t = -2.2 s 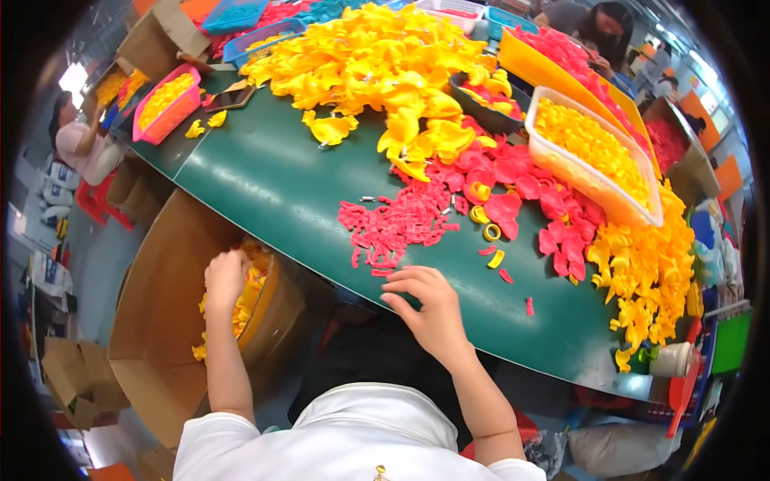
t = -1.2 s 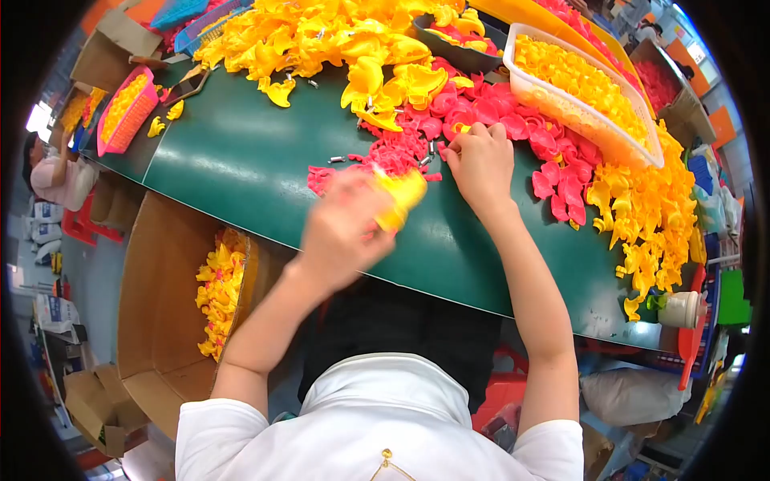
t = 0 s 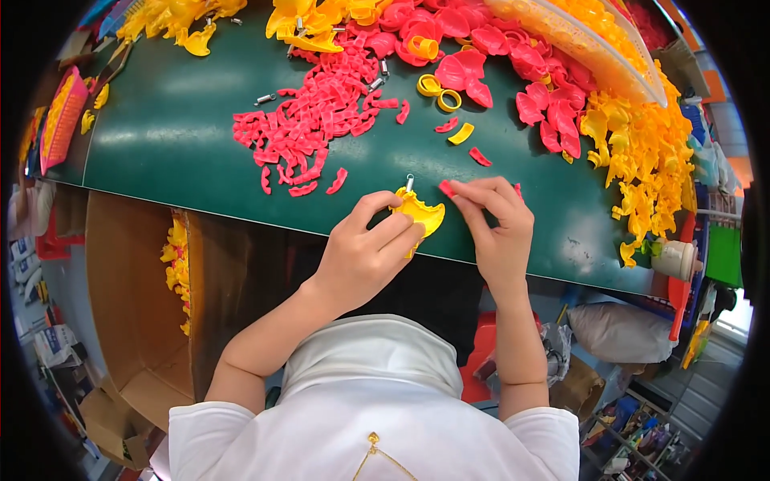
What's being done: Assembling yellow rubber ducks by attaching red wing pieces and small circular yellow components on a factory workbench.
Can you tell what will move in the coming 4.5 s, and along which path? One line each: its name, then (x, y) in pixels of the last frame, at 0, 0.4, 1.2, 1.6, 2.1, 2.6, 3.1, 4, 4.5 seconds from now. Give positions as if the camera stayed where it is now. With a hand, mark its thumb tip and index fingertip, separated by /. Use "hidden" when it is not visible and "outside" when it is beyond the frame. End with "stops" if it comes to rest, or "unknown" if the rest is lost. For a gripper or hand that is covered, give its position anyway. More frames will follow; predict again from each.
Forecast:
yellow toy shell half with metal spring: (420, 214) (414, 215) (400, 202) (400, 205) (385, 204) (388, 204) (469, 295) (452, 237) (421, 230)
small red curved strip: (446, 189) (421, 198) (412, 203) (420, 215) (411, 234) (409, 231) (462, 278) (436, 209) (413, 214)
red wing piece: (479, 93) (479, 93) (479, 93) (475, 124) (396, 194) (396, 194) (430, 269) (423, 249) (424, 257)
plain yellow toy shell half: hidden hidden hidden hidden hidden hidden hidden (488, 242) (463, 223)
left hand: (403, 242)/(417, 230) (404, 243)/(417, 230) (387, 233)/(395, 221) (396, 224)/(402, 211) (387, 236)/(400, 225) (383, 235)/(398, 226) (413, 248)/(453, 255) (415, 246)/(433, 185) (417, 276)/(410, 181)
right hand: (459, 201)/(454, 184) (438, 212)/(429, 201) (489, 122)/(494, 110) (481, 125)/(485, 120) (409, 195)/(415, 189) (415, 212)/(411, 188) (508, 220)/(504, 207) (501, 223)/(476, 205) (445, 246)/(465, 193)

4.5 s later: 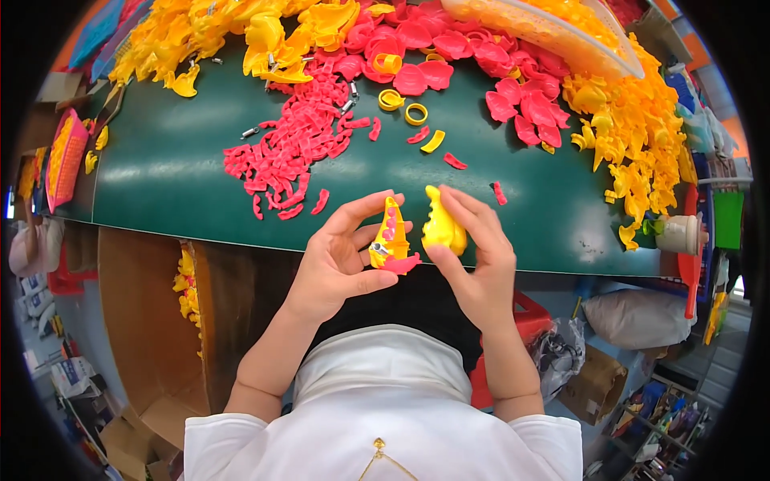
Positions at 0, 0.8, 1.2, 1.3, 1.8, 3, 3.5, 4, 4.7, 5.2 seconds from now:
yellow toy shell half with metal spring: (389, 237) (393, 229) (392, 233) (395, 236) (395, 240) (444, 207) (415, 205) (408, 216) hidden hidden
small red curved strip: (391, 224) (395, 219) (388, 225) (391, 230) (394, 235) (462, 191) (413, 194) (403, 212) hidden hidden
plain yellow toy shell half: (443, 227) (413, 228) (404, 218) (405, 220) (400, 228) (446, 182) (419, 186) (414, 199) hidden hidden
yellow plastic ring: (416, 114) (416, 114) (416, 114) (416, 114) (416, 114) (421, 211) hidden hidden hidden hidden
yellow toy shell half with metal spring: (262, 42) (262, 42) (262, 42) (262, 42) (262, 42) (262, 42) (262, 42) (262, 42) (262, 42) (269, 58)
left hand: (399, 282)/(386, 194) (405, 260)/(385, 194) (400, 246)/(390, 202) (403, 247)/(391, 203) (415, 259)/(411, 221) (411, 227)/(421, 175) (417, 217)/(414, 183) (405, 234)/(402, 192) (193, 168)/(194, 156) (260, 38)/(266, 47)
right hand: (428, 251)/(441, 198) (401, 264)/(404, 210) (415, 248)/(409, 214) (417, 247)/(418, 212) (420, 248)/(416, 222) (474, 213)/(477, 194) (441, 208)/(439, 189) (427, 226)/(428, 212) (328, 85)/(327, 70) (368, 101)/(362, 93)

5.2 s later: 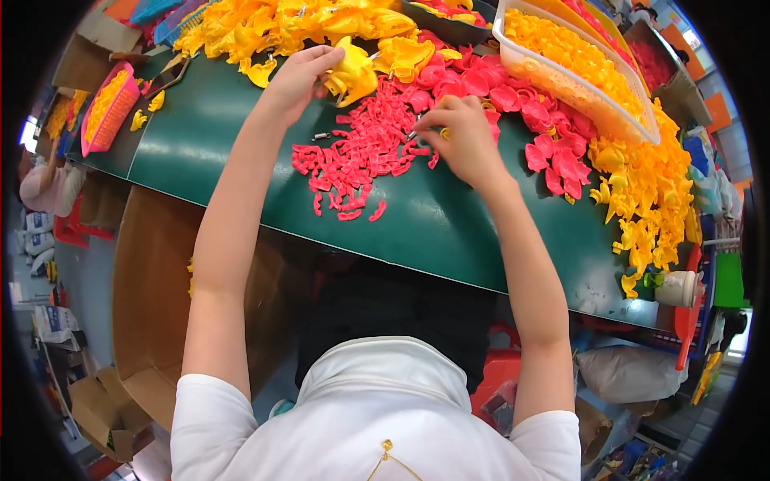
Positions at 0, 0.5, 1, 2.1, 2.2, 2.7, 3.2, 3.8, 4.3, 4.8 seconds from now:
yellow toy shell half with metal spring: (350, 73) (425, 236) (424, 241) (428, 233) (428, 233) (428, 249) (439, 243) (438, 241) (437, 235) (442, 239)
small metal spring: (411, 136) (466, 208) hidden (478, 176) stops
small red curved strip: (433, 159) (433, 159) (433, 159) (436, 223) (435, 223) (426, 225) (463, 243) (451, 238) stops
left hand: (347, 54)/(349, 63) (408, 260)/(419, 251) (412, 282)/(428, 249) (427, 278)/(423, 256) (426, 278)/(422, 257) (422, 266)/(434, 257) (426, 268)/(433, 256) (428, 267)/(436, 254) (426, 261)/(433, 254) (423, 263)/(433, 254)
right hand: (427, 133)/(424, 125) (474, 215)/(473, 207) (466, 184)/(465, 172) (449, 235)/(447, 224) (447, 232)/(445, 223) (444, 235)/(444, 227) (473, 255)/(475, 248) (460, 252)/(462, 248) (452, 257)/(456, 243) (553, 199)/(548, 197)

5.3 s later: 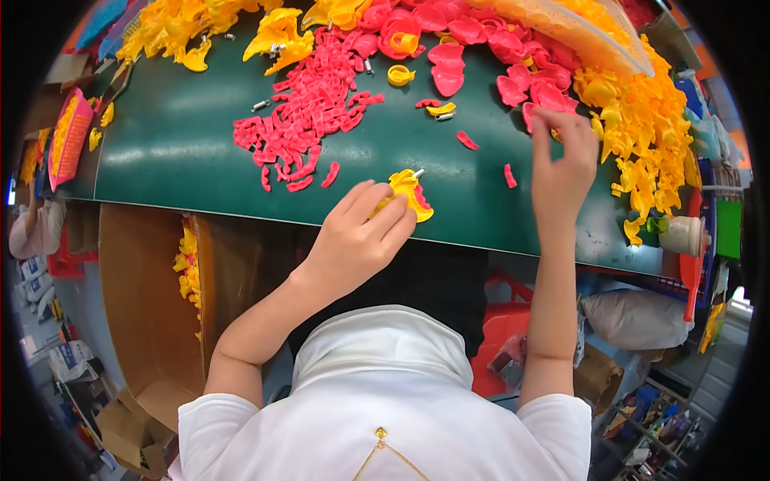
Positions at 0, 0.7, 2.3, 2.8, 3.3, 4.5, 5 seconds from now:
yellow toy shell half with metal spring: (409, 196) (406, 204) (402, 208) (404, 209) (401, 203) (418, 221) (408, 224)
small red curved strip: (421, 197) (421, 210) (418, 239) (419, 236) (422, 232) (414, 196) (410, 212)
red wing piece: (532, 117) (534, 117) (417, 201) (418, 200) (416, 194) (413, 240) (422, 251)
plain yellow toy shell half: hidden hidden hidden hidden hidden (474, 210) (453, 225)
left hand: (395, 222)/(402, 216) (387, 229)/(392, 225) (397, 235)/(408, 219) (396, 239)/(412, 219) (407, 237)/(412, 218) (396, 229)/(413, 183) (416, 272)/(406, 182)
right hand: (532, 124)/(540, 114) (513, 153)/(509, 143) (421, 203)/(426, 191) (433, 212)/(431, 187) (430, 209)/(430, 185) (471, 195)/(464, 156) (444, 247)/(454, 195)

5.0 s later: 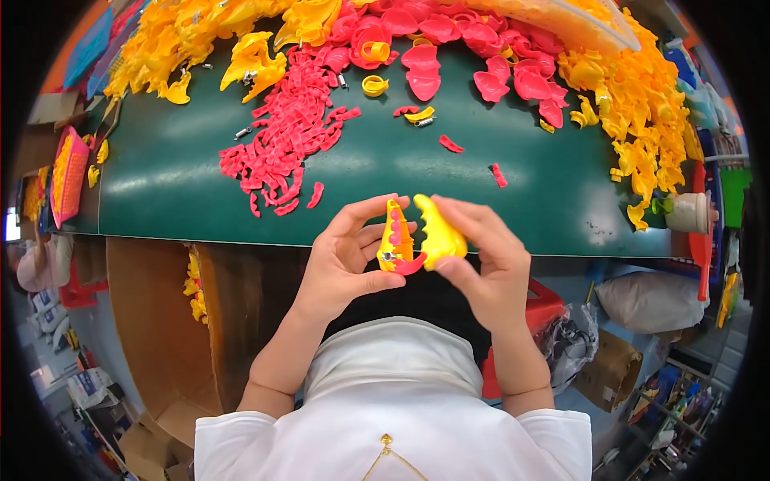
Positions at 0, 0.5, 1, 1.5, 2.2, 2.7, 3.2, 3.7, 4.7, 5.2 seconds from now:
yellow toy shell half with metal spring: (395, 238) (400, 244) (395, 230) (436, 219) (439, 201) (478, 204) (423, 204) (424, 203) (414, 200) (415, 204)
small red curved strip: (396, 226) (409, 234) (392, 221) (443, 207) (436, 194) (490, 195) (427, 194) (422, 191) (411, 192) (413, 188)
plain yellow toy shell half: (440, 234) (425, 245) (406, 218) (444, 197) (444, 184) (482, 183) (422, 183) stops
yellow plastic ring: (374, 87) (374, 87) (374, 87) (376, 87) (336, 84) (412, 205) hidden hidden hidden hidden
left hand: (406, 285)/(390, 195) (410, 281)/(402, 200) (412, 252)/(389, 194) (379, 104)/(374, 82) (334, 100)/(331, 85) (402, 220)/(406, 192) (394, 227)/(391, 188) (398, 223)/(397, 187) (412, 214)/(411, 174) (412, 203)/(406, 178)
right hand: (434, 257)/(439, 204) (414, 273)/(422, 223) (423, 255)/(417, 219) (455, 230)/(461, 207) (437, 214)/(456, 185) (486, 210)/(500, 189) (431, 207)/(436, 178) (430, 207)/(431, 173) (438, 211)/(437, 180) (433, 209)/(438, 184)

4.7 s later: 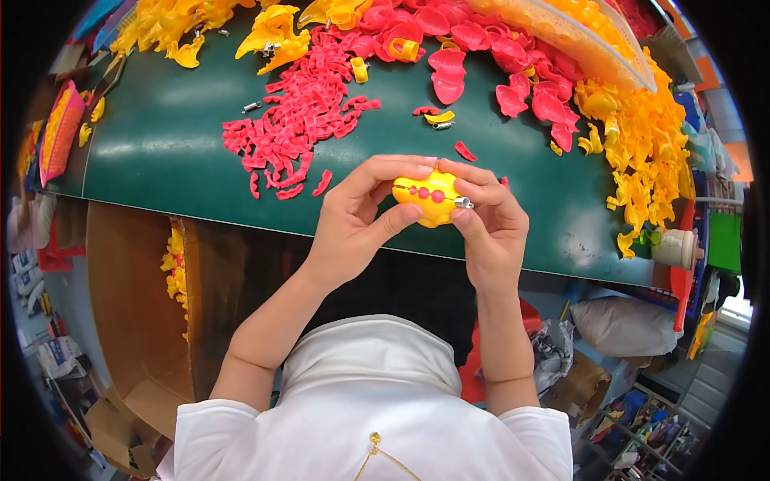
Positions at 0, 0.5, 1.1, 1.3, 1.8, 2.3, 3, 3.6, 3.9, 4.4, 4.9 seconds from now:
yellow toy shell half with metal spring: (427, 202) (426, 206) (466, 211) (457, 229) (434, 214) (411, 219) hidden hidden hidden hidden hidden
small red curved strip: (426, 194) (426, 190) (493, 195) (472, 219) (429, 207) (407, 201) hidden hidden hidden hidden hidden
plain yellow toy shell half: (434, 182) (434, 183) (476, 183) (465, 206) (439, 196) (418, 196) hidden hidden hidden hidden hidden
yellow plastic ring: hidden hidden (424, 217) (423, 233) hidden hidden hidden hidden hidden hidden hidden
yellow toy shell half with metal spring: (286, 53) (286, 53) (286, 53) (286, 53) (286, 53) (286, 53) (294, 50) (302, 38) (354, 107) (413, 216) (424, 221)
small red curved strip: hidden hidden hidden hidden hidden hidden hidden (431, 170) (441, 198) (441, 207) (450, 224)
left hand: (424, 216)/(428, 176) (424, 205)/(421, 179) (425, 237)/(419, 204) (427, 252)/(426, 219) (417, 242)/(424, 192) (386, 217)/(387, 194) (281, 78)/(270, 69) (300, 60)/(293, 52) (350, 127)/(348, 113) (398, 266)/(411, 230) (403, 247)/(417, 238)
right hand: (449, 217)/(453, 185) (443, 214)/(451, 190) (472, 227)/(493, 192) (455, 257)/(484, 205) (434, 235)/(448, 194) (417, 235)/(423, 187) (387, 84)/(394, 76) (423, 175)/(427, 166) (447, 203)/(443, 190) (449, 215)/(451, 207) (459, 231)/(461, 225)

